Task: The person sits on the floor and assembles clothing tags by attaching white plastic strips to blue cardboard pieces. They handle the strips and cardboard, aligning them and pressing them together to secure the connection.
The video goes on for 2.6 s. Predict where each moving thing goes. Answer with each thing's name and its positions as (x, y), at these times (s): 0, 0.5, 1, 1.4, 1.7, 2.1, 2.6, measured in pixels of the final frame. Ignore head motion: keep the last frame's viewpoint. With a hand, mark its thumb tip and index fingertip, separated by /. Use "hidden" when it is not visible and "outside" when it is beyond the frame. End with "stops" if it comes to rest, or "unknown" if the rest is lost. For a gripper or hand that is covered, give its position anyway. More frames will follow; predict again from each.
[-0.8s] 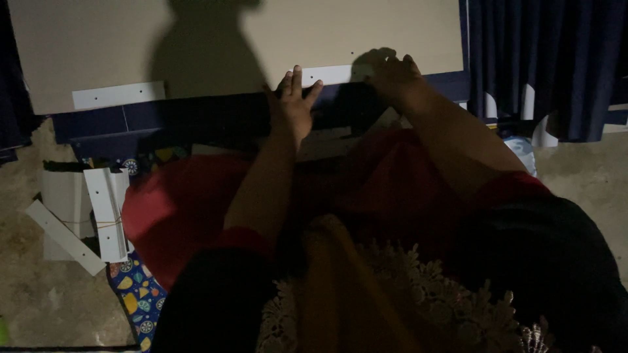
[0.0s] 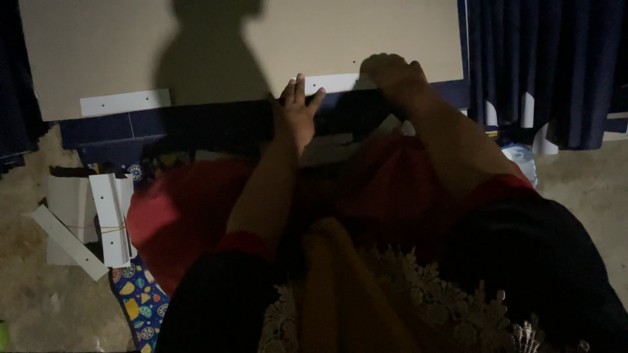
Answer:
large beige cardboard sheet: (243, 47) (243, 47) (243, 47) (243, 47) (243, 47) (253, 12) (250, 21)
left hand: (304, 118)/(323, 89) (303, 117)/(323, 90) (307, 119)/(320, 89) (316, 127)/(309, 87) (318, 128)/(312, 81) (323, 109)/(300, 64) (318, 117)/(307, 77)
right hand: (379, 99)/(369, 72) (384, 95)/(374, 74) (375, 97)/(359, 80) (404, 91)/(367, 72) (395, 88)/(400, 87) (453, 71)/(457, 72) (446, 66)/(454, 61)

